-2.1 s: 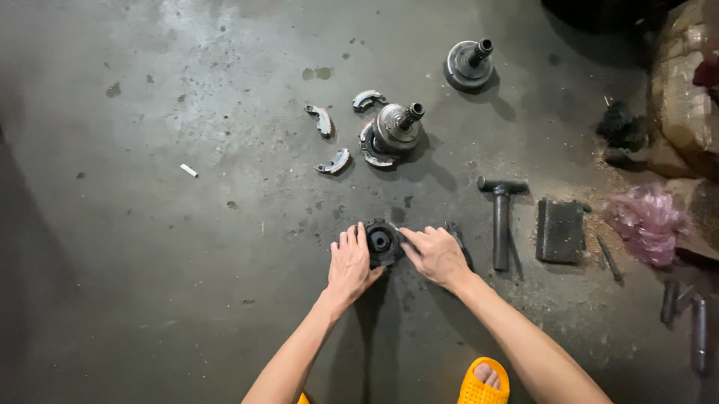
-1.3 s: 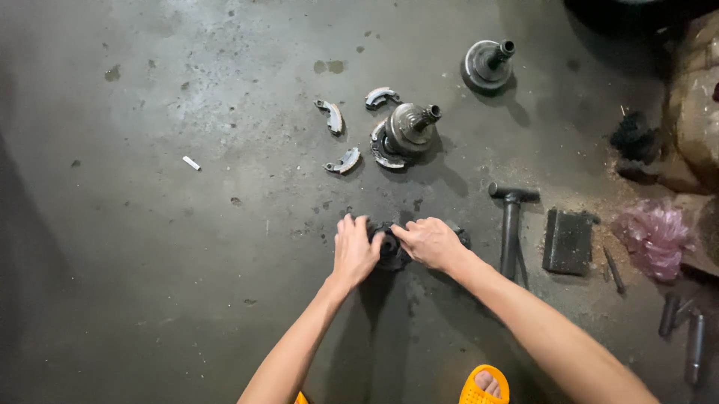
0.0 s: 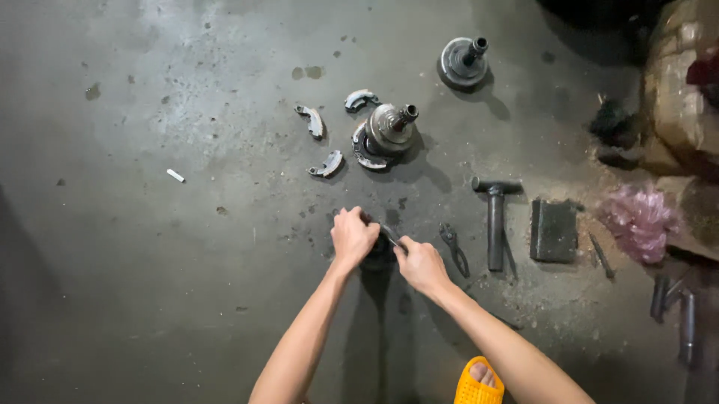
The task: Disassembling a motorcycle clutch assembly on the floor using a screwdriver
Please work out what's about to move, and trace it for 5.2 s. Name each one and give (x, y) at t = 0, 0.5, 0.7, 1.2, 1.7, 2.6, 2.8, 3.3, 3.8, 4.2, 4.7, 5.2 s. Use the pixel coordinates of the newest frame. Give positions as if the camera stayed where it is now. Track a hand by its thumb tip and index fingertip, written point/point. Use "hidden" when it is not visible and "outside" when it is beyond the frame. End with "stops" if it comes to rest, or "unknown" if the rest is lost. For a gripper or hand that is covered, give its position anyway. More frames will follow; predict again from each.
round black clutch hub plate: (377, 249) (375, 244) (384, 245) (368, 237) (374, 245) (379, 257) (380, 253) (380, 242) (372, 245) stops
screwdriver with thick dark handle: (391, 238) (398, 242) (415, 234) (392, 237) (405, 230) (427, 219) (430, 215) (437, 207) (445, 198) stops
metal hammer: (495, 208) (495, 208) (495, 208) (495, 208) (495, 208) (495, 208) (495, 208) (495, 208) (494, 199) (501, 198) (392, 256) (435, 237)
left hand: (370, 228)/(367, 227) (331, 214)/(336, 209) (365, 242)/(375, 212) (376, 268)/(341, 229) (373, 275)/(363, 228) (375, 237)/(370, 233) (378, 234)/(373, 233) (370, 230)/(368, 227) (332, 219)/(329, 212) (384, 271)/(359, 223) (387, 269)/(360, 220) (374, 247)/(349, 217)
right hand: (399, 252)/(399, 249) (399, 251)/(398, 251) (412, 243)/(412, 235) (399, 244)/(397, 233) (391, 239)/(386, 228) (402, 242)/(385, 231) (391, 240)/(386, 235) (402, 216)/(406, 211) (481, 205)/(508, 195) (492, 221)/(502, 213) (404, 287)/(398, 250) (437, 266)/(438, 232)

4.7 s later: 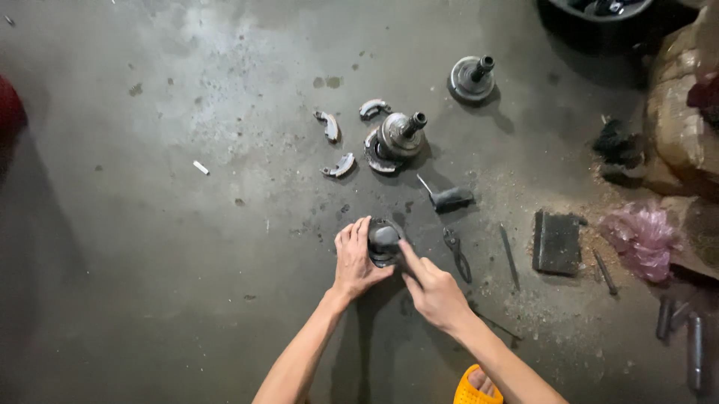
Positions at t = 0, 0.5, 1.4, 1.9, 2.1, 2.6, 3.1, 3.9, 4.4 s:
metal hammer: (397, 245) (439, 235) (435, 241) (434, 243) (434, 242) (405, 245) (397, 253) (428, 246) (400, 247)
left hand: (392, 266)/(369, 217) (381, 245)/(359, 216) (364, 235)/(359, 224) (339, 219)/(339, 221) (328, 220)/(325, 213) (386, 267)/(363, 216) (389, 272)/(366, 222) (384, 268)/(367, 220) (395, 263)/(372, 206)
right hand: (407, 278)/(402, 241) (440, 265)/(442, 232) (436, 268)/(440, 239) (435, 270)/(439, 240) (434, 272)/(438, 241) (411, 275)/(409, 241) (407, 276)/(401, 244) (431, 279)/(434, 242) (409, 273)/(404, 241)

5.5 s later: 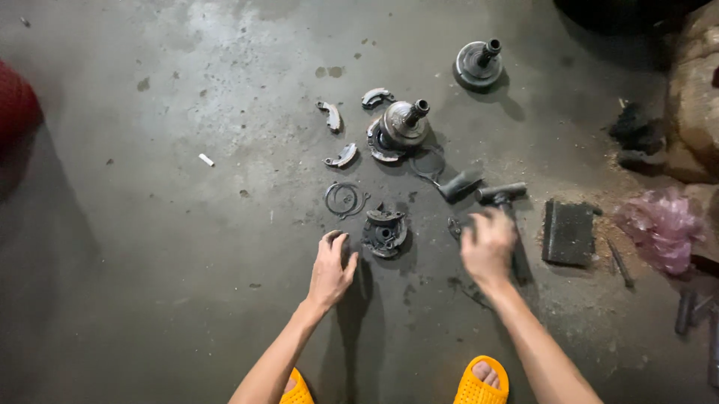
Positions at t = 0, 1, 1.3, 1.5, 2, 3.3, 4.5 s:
round black clutch hub plate: (384, 232) (375, 241) (380, 246) (382, 248) (378, 243) (378, 240) (380, 238)
left hand: (357, 258)/(347, 236) (355, 252)/(345, 232) (373, 250)/(368, 233) (372, 247)/(378, 241) (372, 250)/(375, 248) (368, 253)/(363, 249) (378, 250)/(382, 241)
right hand: (464, 230)/(469, 216) (381, 249)/(388, 234) (390, 246)/(389, 235) (393, 241)/(394, 230) (381, 240)/(392, 231) (370, 252)/(381, 234) (399, 270)/(399, 261)

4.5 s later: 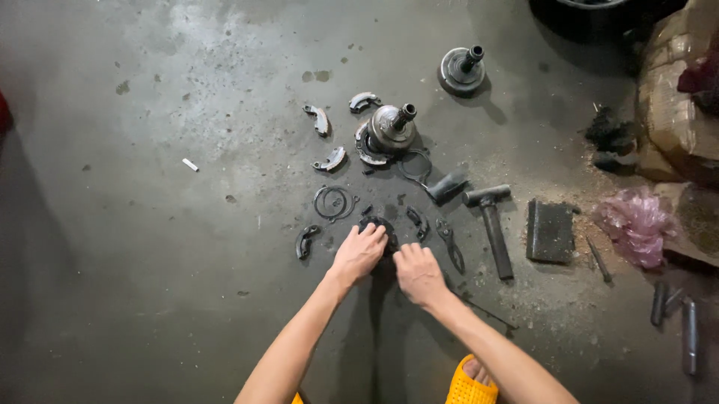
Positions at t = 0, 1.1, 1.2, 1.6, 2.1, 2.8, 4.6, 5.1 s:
dark worn clutch shoe: (306, 240) (306, 240) (306, 240) (308, 227) (298, 229) (258, 249) hidden hidden
dark worn clutch shoe: (418, 222) (418, 222) (418, 222) (418, 210) (420, 213) (315, 247) hidden hidden
left hand: (377, 246)/(381, 237) (377, 239)/(370, 229) (373, 244)/(366, 235) (314, 231)/(306, 221) (308, 239)/(292, 229) (278, 250)/(277, 243) unknown
right hand: (398, 265)/(397, 257) (390, 244)/(402, 232) (388, 240)/(396, 233) (418, 216)/(436, 199) (418, 225)/(429, 210) (325, 231)/(316, 228) (578, 111)/(571, 121) (464, 239)/(459, 231)

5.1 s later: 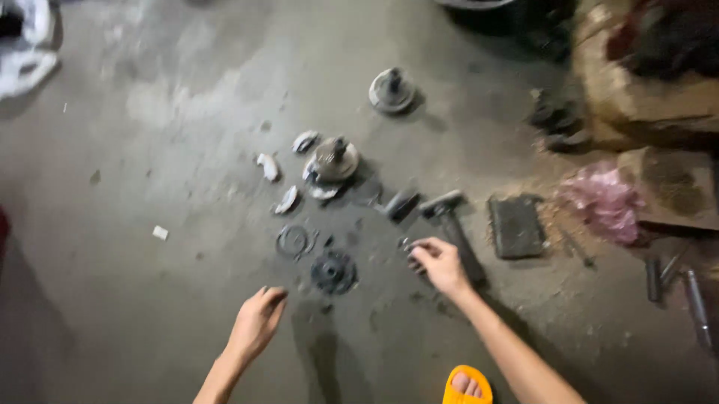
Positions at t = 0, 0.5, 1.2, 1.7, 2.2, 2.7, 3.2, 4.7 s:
round black clutch hub plate: (334, 272) (329, 269) (331, 269) (326, 266) (319, 271) (319, 272) (313, 277) (320, 271)
silver curved clutch shoe: (286, 201) (286, 201) (286, 201) (286, 201) (286, 201) (286, 201) (286, 201) (337, 281)
left hand: (283, 303)/(284, 295) (315, 309)/(314, 302) (325, 287)/(318, 269) (328, 281)/(317, 274) (312, 286)/(308, 274) (308, 287)/(309, 275) (302, 286)/(302, 268) (309, 281)/(308, 272)
right hand: (416, 253)/(411, 246) (339, 287)/(336, 276) (340, 292)/(334, 283) (340, 294)/(332, 291) (327, 292)/(325, 290) (324, 283)/(321, 278) (278, 204)/(266, 193) (333, 296)/(326, 267)

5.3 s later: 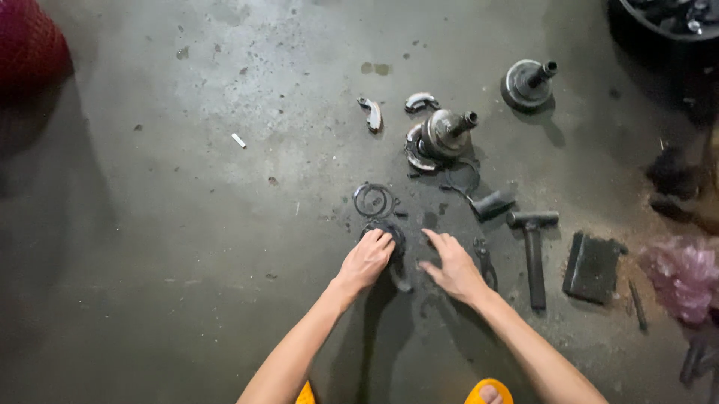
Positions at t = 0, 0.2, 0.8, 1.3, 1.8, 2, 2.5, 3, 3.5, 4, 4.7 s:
round black clutch hub plate: (384, 238) (389, 240) (392, 243) (389, 246) (393, 243) (394, 243) (393, 244) (392, 245) (388, 240) (387, 247) (390, 256)
silver curved clutch shoe: (400, 279) (391, 275) (364, 263) (343, 253) (348, 251) (347, 250) (347, 251) (346, 251) (346, 246) (344, 250) (374, 303)
silver curved clutch shoe: (373, 113) (373, 113) (375, 142) (442, 253) (411, 270) (411, 272) (411, 270) (411, 280) (408, 275) (407, 280) (364, 229)
silver curved clutch shoe: (421, 101) (421, 101) (421, 101) (421, 101) (421, 101) (421, 101) (421, 101) (421, 101) (412, 108) (438, 123) (415, 263)
right hand: (424, 266)/(423, 230) (414, 197)/(415, 174) (387, 150)/(381, 135) (436, 259)/(438, 231) (407, 279)/(407, 255) (403, 283)/(409, 256) (405, 279)/(408, 258) (413, 267)/(413, 239) (423, 117)/(411, 96) (430, 151)/(434, 128) (417, 276)/(413, 245)

